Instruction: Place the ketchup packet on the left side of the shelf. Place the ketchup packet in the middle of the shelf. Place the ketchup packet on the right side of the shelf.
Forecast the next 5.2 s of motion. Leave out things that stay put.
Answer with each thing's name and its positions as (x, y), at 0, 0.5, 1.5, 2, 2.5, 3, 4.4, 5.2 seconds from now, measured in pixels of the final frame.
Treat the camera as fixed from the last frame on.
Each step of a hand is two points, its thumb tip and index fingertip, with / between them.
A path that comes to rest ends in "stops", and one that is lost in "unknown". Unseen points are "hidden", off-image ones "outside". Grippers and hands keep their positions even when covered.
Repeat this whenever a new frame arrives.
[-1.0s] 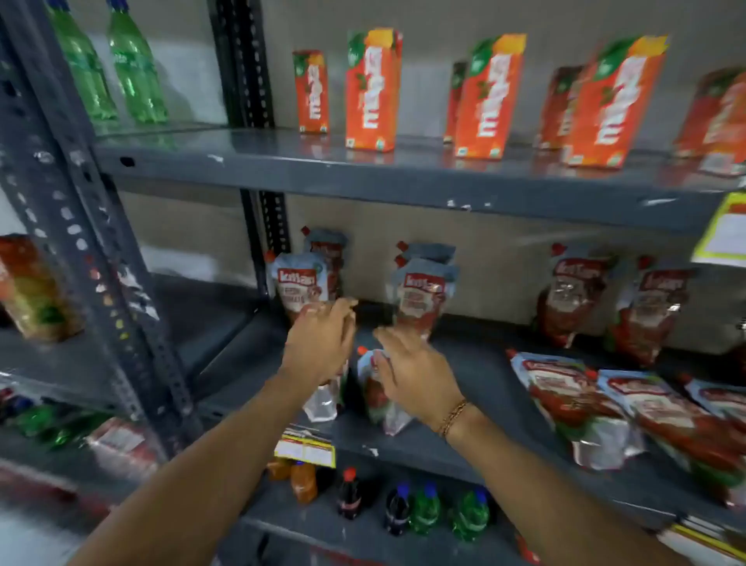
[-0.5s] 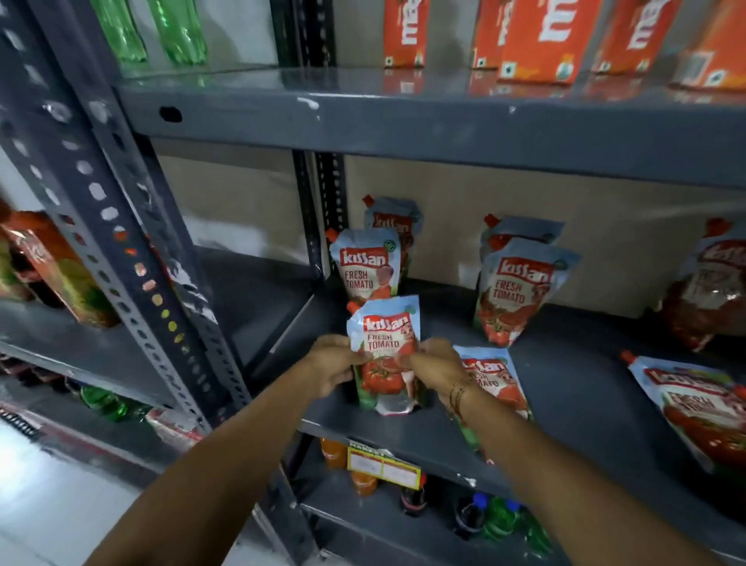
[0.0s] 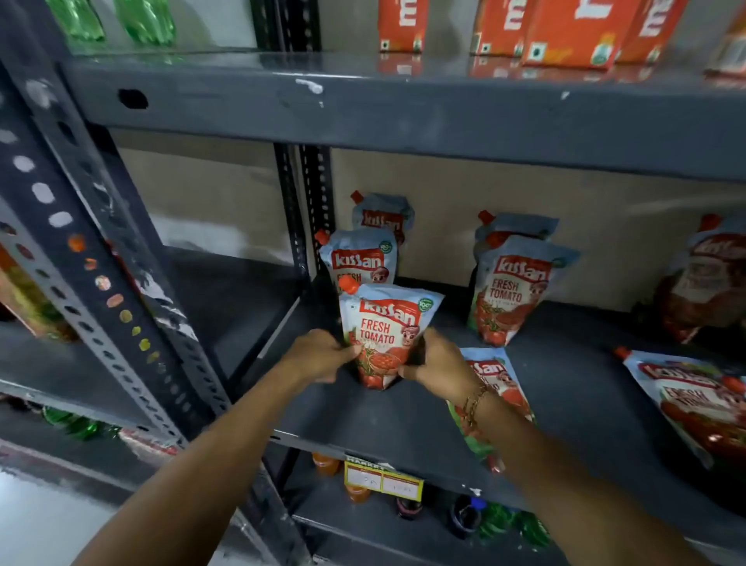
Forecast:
small Kissan ketchup pouch: (495, 397) (486, 386) (478, 349) stops
large Kissan ketchup pouch: (697, 408) (697, 408) (700, 428) (731, 346) (740, 358) stops
left hand: (360, 351)/(347, 361) (473, 388)/(470, 377) (712, 411)/(713, 418) (717, 355)/(719, 341) outside outside outside outside
right hand: (398, 369)/(407, 341) (507, 370)/(518, 359) outside outside outside outside outside outside

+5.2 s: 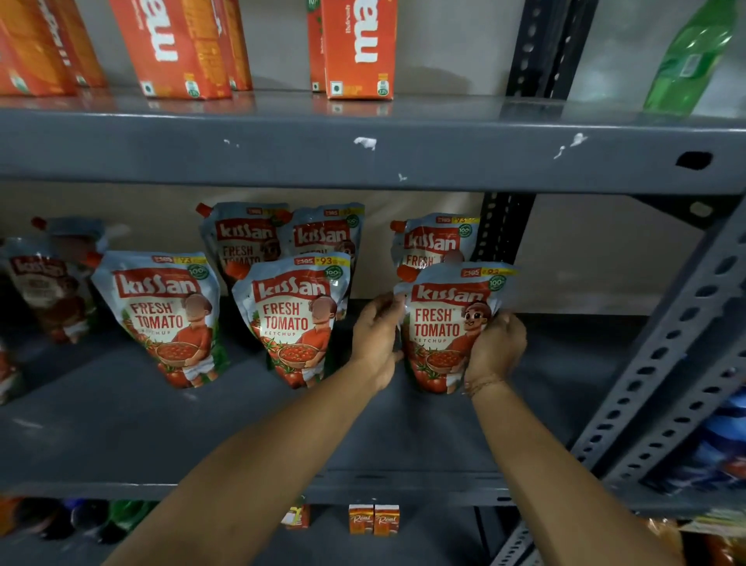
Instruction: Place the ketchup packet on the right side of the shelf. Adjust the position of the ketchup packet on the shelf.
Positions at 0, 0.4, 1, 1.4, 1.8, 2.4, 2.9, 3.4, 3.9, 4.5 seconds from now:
small Kissan ketchup pouch: (7, 371) (7, 371) (7, 371) (7, 371) (7, 371) (7, 371) (7, 371) (7, 371) (3, 338) outside
large Kissan ketchup pouch: (166, 317) (166, 317) (166, 317) (166, 317) (166, 317) (190, 318) (205, 318) stops
large Kissan ketchup pouch: (293, 319) (293, 319) (320, 320) (323, 320) (334, 325) (334, 325) (334, 325) (334, 325) (334, 325) hidden
left hand: (406, 298)/(406, 297) (266, 327)/(260, 342) (277, 283)/(292, 296) (275, 283)/(289, 300) (193, 354)/(210, 374) (160, 291)/(175, 304) (171, 295)/(179, 313) outside outside outside
right hand: (503, 318)/(482, 319) (353, 322)/(353, 314) (375, 293)/(361, 296) (375, 296)/(363, 302) (334, 342)/(328, 356) (235, 295)/(223, 291) (250, 299)/(252, 306) (54, 337)/(45, 340) (4, 334)/(17, 328) outside

